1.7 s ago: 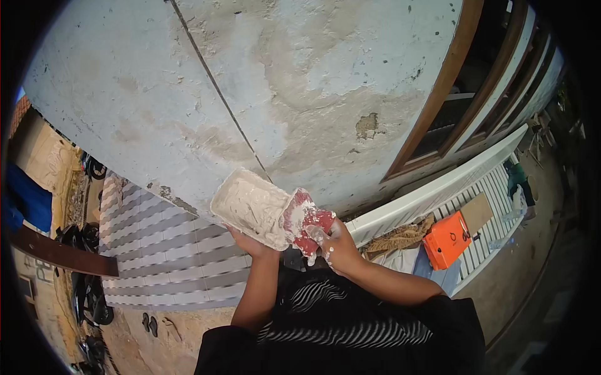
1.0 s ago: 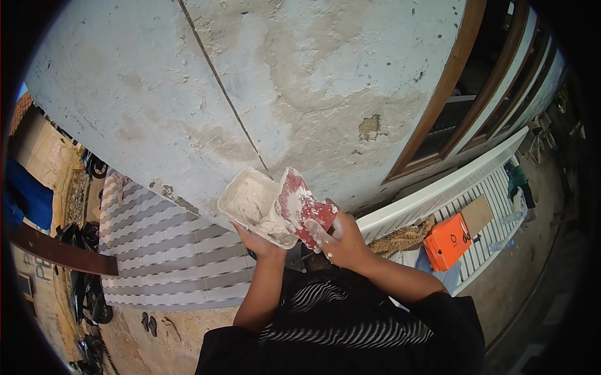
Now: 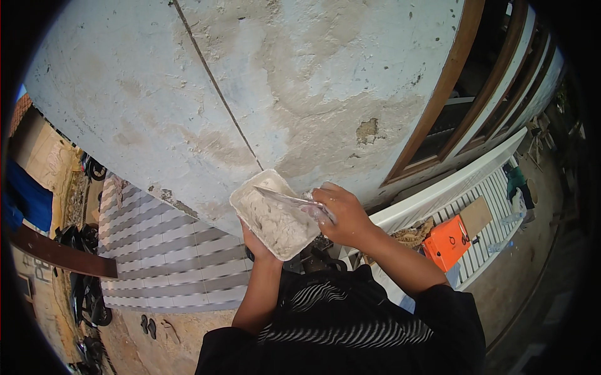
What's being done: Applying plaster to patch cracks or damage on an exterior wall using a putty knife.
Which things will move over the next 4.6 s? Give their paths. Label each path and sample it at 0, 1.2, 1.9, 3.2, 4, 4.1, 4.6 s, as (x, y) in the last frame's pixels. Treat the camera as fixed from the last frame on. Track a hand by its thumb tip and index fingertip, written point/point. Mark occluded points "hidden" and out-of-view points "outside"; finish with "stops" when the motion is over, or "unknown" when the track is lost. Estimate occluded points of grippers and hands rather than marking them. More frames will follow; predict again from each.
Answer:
white plastic tub of plaster: (275, 215) (286, 224) (290, 228) (296, 234) (300, 240) (300, 240) (280, 215)
red putty knife: (293, 202) (285, 194) (281, 194) (287, 212) (272, 246) (272, 246) (297, 216)
left hand: (240, 213)/(260, 191) (252, 218)/(275, 200) (260, 214)/(288, 200) (275, 206)/(298, 204) (272, 209)/(291, 204) (271, 209)/(290, 203) (256, 203)/(275, 190)
right hand: (315, 215)/(307, 196) (308, 207)/(301, 191) (304, 194)/(293, 174) (314, 206)/(285, 196) (296, 235)/(269, 229) (297, 236)/(270, 231) (320, 217)/(298, 203)

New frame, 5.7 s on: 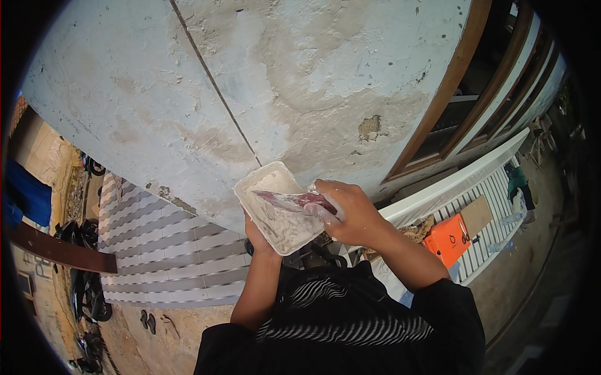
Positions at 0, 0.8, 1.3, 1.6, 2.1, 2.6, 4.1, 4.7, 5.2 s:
white plastic tub of plaster: (280, 209) (299, 221) (285, 205) (285, 215) (280, 214) (265, 203) (274, 223) (269, 223) (267, 227)
red putty knife: (295, 202) (297, 179) (293, 223) (301, 195) (312, 188) (304, 214) (369, 179) (350, 170) (361, 186)
left hand: (246, 203)/(267, 185) (262, 206)/(289, 188) (253, 204)/(277, 187) (250, 203)/(275, 184) (247, 205)/(269, 183) (237, 207)/(255, 184) (251, 219)/(269, 202) (247, 218)/(264, 203) (246, 222)/(263, 207)
right hand: (321, 217)/(308, 189) (315, 191)/(319, 182) (302, 231)/(300, 214) (310, 209)/(313, 199) (325, 196)/(324, 186) (315, 220)/(311, 207) (363, 183)/(364, 177) (338, 173)/(342, 167) (347, 200)/(350, 191)

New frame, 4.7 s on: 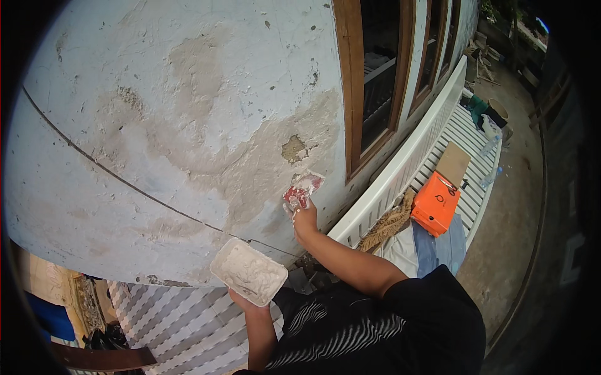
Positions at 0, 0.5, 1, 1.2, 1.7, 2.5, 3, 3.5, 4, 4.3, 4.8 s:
white plastic tub of plaster: (249, 271) (249, 275) (249, 279) (250, 276) (251, 280) (250, 283) (253, 280) (250, 281) (250, 279) (252, 279) (248, 284)
red putty knife: (301, 191) (319, 200) (285, 197) (298, 208) (285, 209) (312, 193) (277, 213) (322, 189) (315, 177) (322, 186) (308, 203)
left hand: (229, 275)/(237, 256) (229, 278)/(238, 260) (228, 281)/(237, 263) (230, 279)/(239, 261) (230, 282)/(239, 264) (229, 285)/(238, 267) (233, 281)/(243, 263) (229, 284)/(238, 267) (231, 282)/(239, 264) (230, 282)/(240, 264) (227, 287)/(236, 269)
right hand: (292, 199)/(294, 191) (313, 218)/(312, 209) (285, 218)/(287, 207) (302, 226)/(304, 214) (292, 229)/(292, 218) (310, 211)/(314, 200) (289, 225)/(290, 218) (323, 191)/(318, 187) (325, 173)/(317, 172) (325, 188)/(321, 182) (308, 203)/(309, 203)

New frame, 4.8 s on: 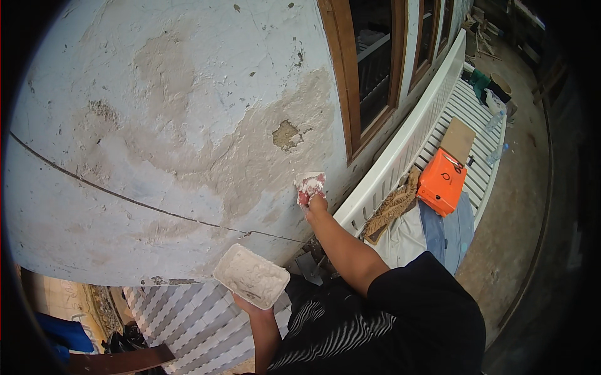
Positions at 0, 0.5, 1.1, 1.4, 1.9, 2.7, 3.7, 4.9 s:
red putty knife: (310, 187) (324, 189) (296, 201) (324, 176) (304, 192) (309, 172) (332, 174) (327, 165)
right hand: (310, 188)/(311, 188) (323, 190)/(317, 185) (300, 216)/(299, 204) (320, 192)/(320, 183) (306, 206)/(307, 197) (303, 191)/(305, 179) (330, 181)/(329, 172) (326, 166)/(322, 160)

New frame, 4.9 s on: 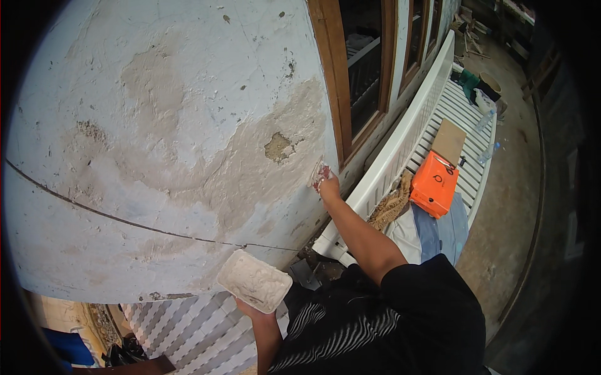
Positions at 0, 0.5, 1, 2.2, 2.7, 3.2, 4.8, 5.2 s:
white plastic tub of plaster: (254, 281) (259, 274) (257, 278) (262, 276) (261, 276) (258, 278) (266, 266) (264, 266)
red putty knife: (320, 173) (305, 184) (324, 168) (331, 175) (325, 178) (321, 163) (308, 160) (301, 164)
left hand: (232, 286)/(240, 266) (237, 278)/(247, 259) (236, 281)/(245, 262) (241, 279)/(252, 260) (239, 280)/(249, 261) (238, 282)/(246, 263) (241, 270)/(252, 250) unknown
right hand: (319, 174)/(315, 168) (308, 192)/(306, 188) (319, 179)/(320, 172) (328, 180)/(325, 172) (322, 183)/(319, 174) (323, 174)/(318, 160) (309, 179)/(307, 165) (310, 181)/(308, 169)

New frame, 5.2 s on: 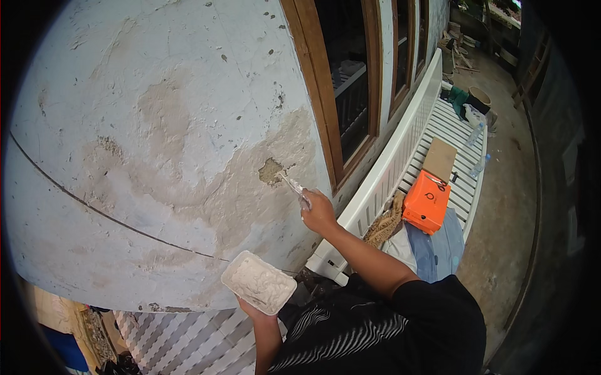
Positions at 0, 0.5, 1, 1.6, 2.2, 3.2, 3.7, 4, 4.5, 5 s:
white plastic tub of plaster: (260, 283) (257, 283) hidden hidden (252, 284) (244, 285) (241, 280) (239, 273) stops
red putty knife: (295, 187) (308, 184) (314, 182) (326, 156) (306, 208) (269, 249) (252, 245) (257, 243) (265, 247) (270, 257)
right hand: (303, 202)/(302, 191) (307, 199)/(308, 188) (314, 196)/(313, 184) (321, 174)/(322, 163) (317, 200)/(310, 196) (275, 254)/(272, 244) (267, 255)/(262, 240) (269, 251)/(265, 237) (276, 252)/(270, 231) (279, 258)/(272, 241)

